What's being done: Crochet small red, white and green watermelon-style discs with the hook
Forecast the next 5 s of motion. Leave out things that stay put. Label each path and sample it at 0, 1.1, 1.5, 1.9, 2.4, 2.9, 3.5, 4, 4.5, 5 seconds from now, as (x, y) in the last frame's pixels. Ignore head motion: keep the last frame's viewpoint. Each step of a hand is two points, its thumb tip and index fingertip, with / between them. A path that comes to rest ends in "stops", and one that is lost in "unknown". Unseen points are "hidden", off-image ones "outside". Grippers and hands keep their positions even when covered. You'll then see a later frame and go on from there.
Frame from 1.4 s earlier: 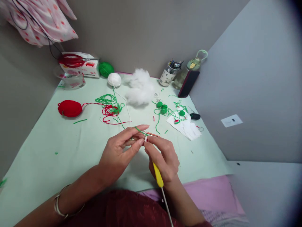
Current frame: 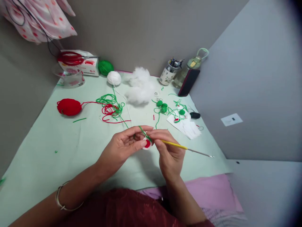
yellow-handled crochet hook: (174, 144) (184, 140) (184, 140) (184, 141) (180, 150) (176, 146) (167, 138) (176, 135) (171, 151) (155, 161)
crocheted watermelon disc in progress: (147, 143) (142, 139) (142, 139) (143, 140) (143, 140) (146, 142) (145, 141) (141, 142) stops
left hand: (148, 140)/(151, 127) (145, 134)/(146, 132) (145, 134)/(145, 132) (146, 134)/(146, 134) (146, 137)/(144, 135) (147, 138)/(146, 135) (146, 139)/(144, 125) (143, 136)/(143, 124) (142, 135)/(145, 125) (144, 136)/(145, 124)
right hand: (157, 138)/(151, 137) (168, 136)/(161, 137) (168, 136)/(160, 137) (166, 136)/(160, 137) (161, 142)/(156, 141) (159, 139)/(153, 138) (152, 134)/(148, 133) (162, 135)/(154, 136) (153, 143)/(146, 138) (147, 142)/(142, 136)

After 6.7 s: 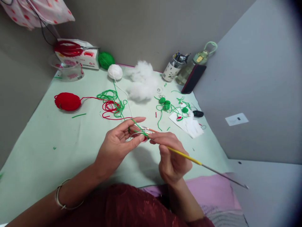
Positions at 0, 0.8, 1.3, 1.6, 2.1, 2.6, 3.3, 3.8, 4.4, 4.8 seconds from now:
yellow-handled crochet hook: (184, 156) (184, 147) (170, 173) (170, 174) (165, 173) (181, 151) (182, 143) (176, 133) (177, 162) (152, 173)
crocheted watermelon disc in progress: (145, 137) (144, 141) (143, 142) (146, 140) (147, 139) (141, 141) (138, 138) (142, 142) stops
loose green working yarn: (112, 100) (113, 101) (113, 102) (113, 101) (113, 101) (115, 107) stops
left hand: (147, 135)/(145, 120) (146, 136)/(147, 122) (143, 129)/(150, 121) (144, 133)/(146, 125) (148, 137)/(146, 126) (145, 135)/(147, 124) (145, 134)/(148, 126) (145, 137)/(148, 127) (145, 137)/(145, 124) (148, 139)/(146, 122)
right hand: (160, 146)/(152, 142) (164, 142)/(156, 140) (152, 150)/(145, 144) (153, 149)/(147, 143) (150, 148)/(146, 141) (160, 143)/(154, 140) (159, 137)/(153, 135) (163, 133)/(155, 134) (157, 148)/(147, 145) (148, 147)/(139, 144)

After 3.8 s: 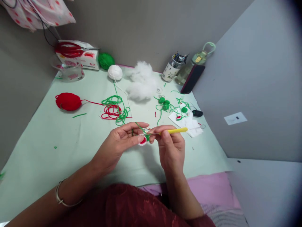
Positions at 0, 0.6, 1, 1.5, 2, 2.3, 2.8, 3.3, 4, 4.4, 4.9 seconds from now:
yellow-handled crochet hook: (176, 131) (177, 159) (153, 170) (173, 145) (173, 139) (177, 132) (184, 144) (153, 169) (160, 169) stops
loose green working yarn: (117, 108) (118, 108) (117, 108) (121, 112) stops
left hand: (146, 136)/(148, 126) (145, 135)/(146, 123) (148, 137)/(147, 121) (150, 138)/(149, 122) (147, 135)/(148, 123) (148, 134)/(149, 124) (146, 135)/(147, 123) (148, 134)/(147, 119) (143, 129)/(148, 121) (144, 129)/(143, 120) (146, 129)/(145, 115)
right hand: (163, 132)/(155, 133) (157, 145)/(148, 142) (149, 146)/(140, 142) (154, 137)/(148, 135) (160, 134)/(153, 134) (164, 131)/(157, 132) (164, 140)/(156, 139) (149, 145)/(141, 139) (149, 146)/(144, 140) stops

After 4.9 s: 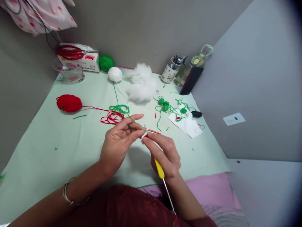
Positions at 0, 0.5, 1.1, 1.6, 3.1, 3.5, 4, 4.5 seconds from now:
yellow-handled crochet hook: (159, 168) (158, 172) (169, 166) (176, 139) (175, 133) (176, 129) (176, 158) (181, 153)
crocheted watermelon disc in progress: (145, 137) (150, 141) (146, 143) (147, 141) (147, 141) (147, 140) (145, 138) (141, 136)
left hand: (146, 130)/(144, 116) (149, 136)/(152, 122) (149, 134)/(151, 123) (146, 135)/(147, 122) (149, 139)/(151, 126) (148, 136)/(149, 125) (145, 136)/(147, 123) (144, 133)/(147, 123)
right hand: (149, 145)/(143, 139) (151, 148)/(144, 146) (152, 143)/(146, 139) (160, 136)/(154, 136) (161, 133)/(154, 136) (166, 129)/(157, 133) (154, 146)/(146, 141) (160, 142)/(154, 139)

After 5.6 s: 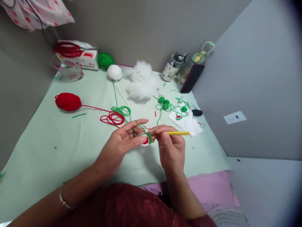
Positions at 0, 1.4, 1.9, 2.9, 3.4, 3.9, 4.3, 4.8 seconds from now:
yellow-handled crochet hook: (176, 133) (166, 164) (171, 146) (172, 126) (162, 127) (144, 139) (131, 135) (135, 140)
crocheted watermelon disc in progress: (146, 140) (142, 141) (146, 139) (145, 130) (141, 125) (138, 125) (133, 127) (135, 127)
left hand: (148, 136)/(148, 121) (146, 133)/(148, 121) (149, 135)/(148, 120) (146, 128)/(142, 114) (142, 119)/(142, 113) (140, 122)/(139, 113) (132, 116)/(131, 111) (134, 119)/(134, 115)
right hand: (162, 132)/(154, 133) (152, 144)/(145, 139) (152, 138)/(144, 134) (153, 126)/(150, 126) (145, 123)/(141, 119) (142, 129)/(134, 120) (139, 128)/(130, 118) (135, 122)/(134, 125)

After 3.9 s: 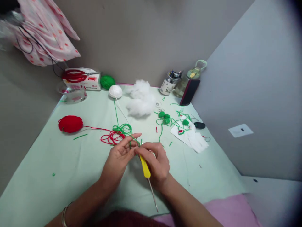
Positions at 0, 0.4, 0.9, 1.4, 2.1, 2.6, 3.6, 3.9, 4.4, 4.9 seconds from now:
yellow-handled crochet hook: (145, 166) (131, 160) (135, 165) (130, 167) (133, 168) (129, 158) (127, 159) (129, 160) (130, 164) (130, 168)
crocheted watermelon disc in progress: (138, 149) (133, 150) (136, 149) (134, 152) (135, 151) (128, 146) (128, 145) (131, 148) (133, 151) (134, 153)
small orange thread snips: (150, 156) (150, 156) hidden hidden hidden hidden (146, 146) (141, 150) (142, 151) (143, 152)
left hand: (140, 145)/(139, 134) (131, 138)/(132, 132) (134, 142)/(134, 136) (136, 144)/(137, 137) (135, 143)/(136, 136) (130, 143)/(134, 138) (127, 137)/(128, 130) (130, 140)/(131, 134) (132, 142)/(134, 136) (133, 144)/(136, 138)
right hand: (142, 153)/(134, 146) (140, 151)/(129, 143) (136, 145)/(134, 148) (138, 145)/(138, 151) (139, 144)/(137, 148) (143, 146)/(141, 152) (147, 141)/(142, 144) (139, 152)/(134, 152) (138, 153)/(134, 156) (138, 154)/(135, 156)

